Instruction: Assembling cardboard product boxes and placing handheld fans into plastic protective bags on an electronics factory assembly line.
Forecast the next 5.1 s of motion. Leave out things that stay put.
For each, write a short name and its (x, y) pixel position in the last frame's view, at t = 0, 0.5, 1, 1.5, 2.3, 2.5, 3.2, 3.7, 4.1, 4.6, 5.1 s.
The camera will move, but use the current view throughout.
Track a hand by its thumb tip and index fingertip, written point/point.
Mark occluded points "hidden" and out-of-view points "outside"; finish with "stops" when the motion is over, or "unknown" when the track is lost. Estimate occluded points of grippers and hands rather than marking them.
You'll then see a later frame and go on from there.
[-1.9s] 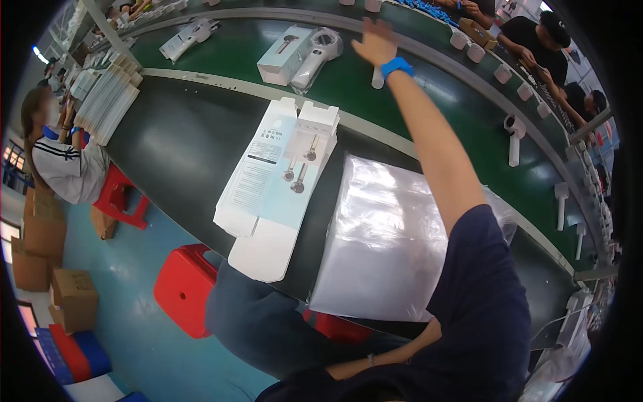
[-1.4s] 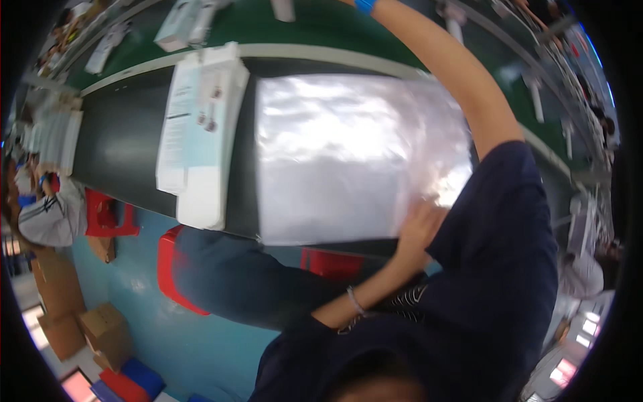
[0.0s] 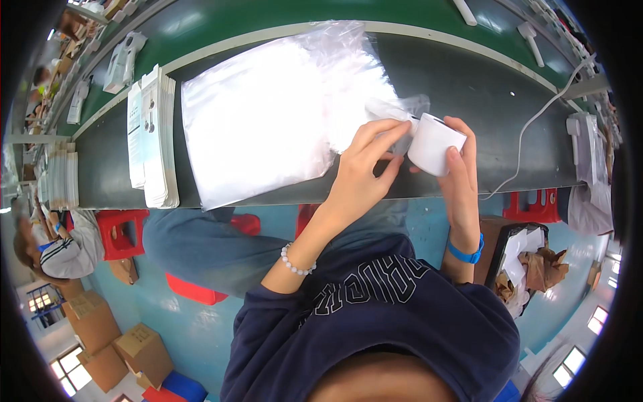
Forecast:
white handheld fan: (422, 138) (424, 135) (426, 128) (418, 127) (412, 114) (409, 113) (402, 95) (443, 114) (447, 74) outside (177, 20)
small clear plastic bag: (400, 119) (406, 112) (416, 105) (409, 109) (411, 104) (409, 103) (404, 88) (432, 101) (451, 62) outside (190, 20)
left hand: (396, 157)/(410, 123) (408, 175)/(425, 136) (409, 166)/(425, 140) (396, 137)/(395, 131) (399, 139)/(399, 132) (405, 145)/(400, 130) (417, 133)/(415, 130) (446, 156)/(445, 150) (419, 128)/(419, 121) (394, 149)/(390, 120) (399, 161)/(396, 129)
right hand: (452, 147)/(445, 118) (428, 152)/(446, 121) (419, 151)/(443, 123) (439, 144)/(445, 121) (417, 135)/(436, 124) (414, 148)/(437, 122) (399, 158)/(435, 132) (435, 149)/(449, 129) (498, 50)/(490, 60) outside outside

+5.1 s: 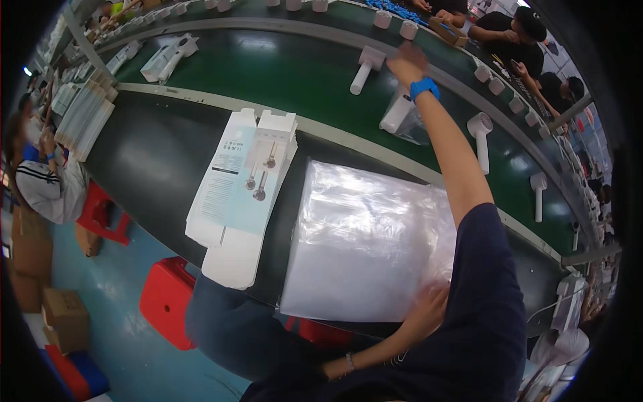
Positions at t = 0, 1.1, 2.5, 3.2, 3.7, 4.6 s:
white handheld fan: (367, 67) (474, 166) (466, 299) (486, 300) (488, 287) (444, 122)
small clear plastic bag: hidden hidden (458, 281) (488, 278) (487, 280) (450, 129)
left hand: (443, 310)/(453, 287) (432, 308)/(434, 310) (454, 316)/(483, 300) (467, 327)/(495, 307) (470, 327)/(498, 312) (441, 305)/(444, 286)
right hand: (388, 55)/(401, 49) (463, 148)/(488, 112) (488, 318)/(486, 291) (469, 317)/(498, 293) (480, 319)/(513, 274) (436, 82)/(456, 83)

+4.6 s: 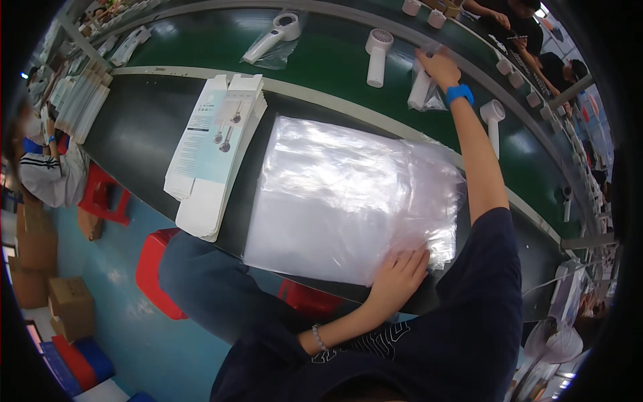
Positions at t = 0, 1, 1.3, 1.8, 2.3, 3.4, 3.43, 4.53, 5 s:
white handheld fan: (422, 83) (351, 68) stops
white handheld fan: (378, 55) (359, 59) (409, 104) (485, 302) (466, 293) (482, 271) (483, 270) (480, 114) (466, 119)
white handheld fan: (493, 125) (493, 125) (493, 125) (493, 125) (493, 125) (493, 125) (493, 125) (493, 125) (398, 81)
small clear plastic bag: (427, 88) (353, 75) stops
small clear plastic bag: hidden hidden (430, 244) (438, 242) (446, 263) (481, 255) (483, 254) (479, 125) (461, 128)
left hand: (423, 273)/(425, 252) (410, 268)/(414, 269) (412, 270)/(417, 267) (416, 268)/(429, 256) (438, 291)/(457, 272) (452, 298)/(483, 281) (452, 297)/(484, 280) (409, 272)/(415, 255) (411, 288)/(416, 262)
right hand: (414, 46)/(438, 48) (361, 48)/(363, 56) (453, 86)/(415, 77) (518, 337)/(514, 279) (485, 316)/(489, 273) (461, 287)/(487, 260) (461, 285)/(489, 259) (473, 79)/(472, 83) (389, 58)/(403, 46)

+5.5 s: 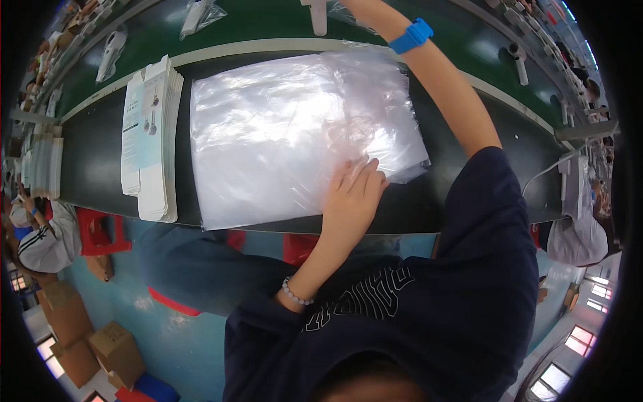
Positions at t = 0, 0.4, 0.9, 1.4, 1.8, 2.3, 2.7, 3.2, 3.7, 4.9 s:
white handheld fan: (318, 13) (368, 39) (478, 150) (452, 203) (447, 190) (441, 181) (455, 174) (459, 164) (408, 8) outside
small clear plastic bag: hidden (397, 144) (399, 143) (399, 148) (400, 150) (424, 145) (444, 140) (447, 146) (413, 12) outside
printed cardboard fan box: hidden hidden hidden hidden hidden hidden hidden (140, 146) (126, 158) (244, 58)
left hand: (376, 183)/(373, 178) (364, 179)/(374, 171) (370, 164)/(375, 156) (361, 165)/(366, 157) (387, 183)/(396, 156) (415, 206)/(438, 161) (430, 195)/(467, 167) (457, 193)/(483, 143) (176, 105)/(132, 82) (289, 134)/(206, 98)
right hand: outside (322, 9)/(319, 20) (506, 202)/(488, 117) (491, 231)/(472, 172) (460, 215)/(463, 160) (426, 204)/(448, 155) (437, 190)/(464, 145) (446, 176)/(481, 130) outside (309, 53)/outside

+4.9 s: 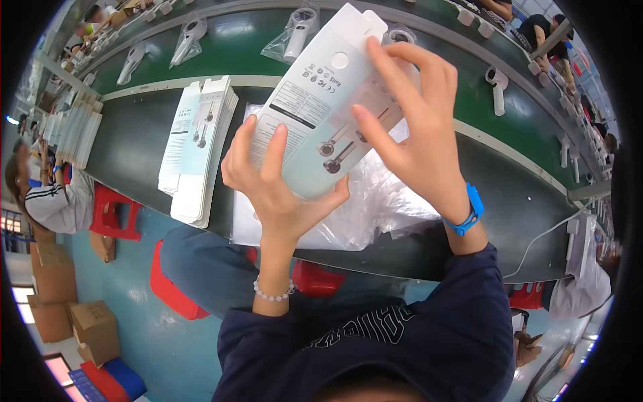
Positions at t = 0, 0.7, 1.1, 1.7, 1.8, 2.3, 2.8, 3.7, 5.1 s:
printed cardboard fan box: (332, 106) (351, 134) (374, 143) (366, 135) (377, 139) (437, 182) (431, 174) (425, 217) (399, 180)
left hand: (337, 172)/(283, 125) (334, 174)/(283, 120) (342, 179)/(292, 123) (362, 188)/(355, 174) (371, 199)/(365, 180) (392, 212)/(343, 126) (417, 207)/(453, 174) (401, 232)/(408, 213) (392, 203)/(379, 134)
right hand: (372, 108)/(373, 46) (422, 159)/(423, 143) (437, 192)/(434, 171) (400, 143)/(396, 91) (407, 122)/(401, 95) (521, 189)/(437, 47) (441, 173)/(425, 69) (462, 207)/(388, 89) (434, 184)/(410, 131)

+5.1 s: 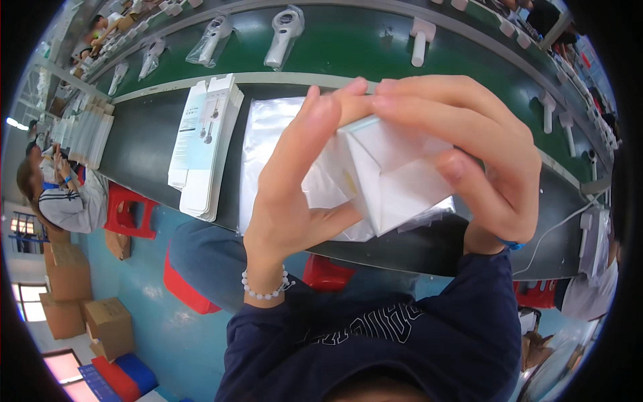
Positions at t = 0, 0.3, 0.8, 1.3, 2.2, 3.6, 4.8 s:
white handheld fan: (421, 40) (421, 40) (421, 40) (421, 40) (432, 110) (467, 238) (476, 198)
small clear plastic bag: hidden hidden hidden hidden (429, 199) (425, 203) (469, 185)
printed cardboard fan box: (387, 169) (385, 119) outside (212, 51) stops
left hand: (388, 195)/(351, 118) (407, 164)/outside (390, 192)/(370, 162) (430, 264)/(436, 237) (406, 236)/(409, 233) (436, 233)/(462, 211) (463, 249)/(498, 228)
right hand: (428, 173)/(394, 116) (440, 87)/(389, 21) outside (252, 34)/(256, 17) (419, 60)/(423, 29) (487, 240)/(492, 212) (474, 241)/(495, 211)

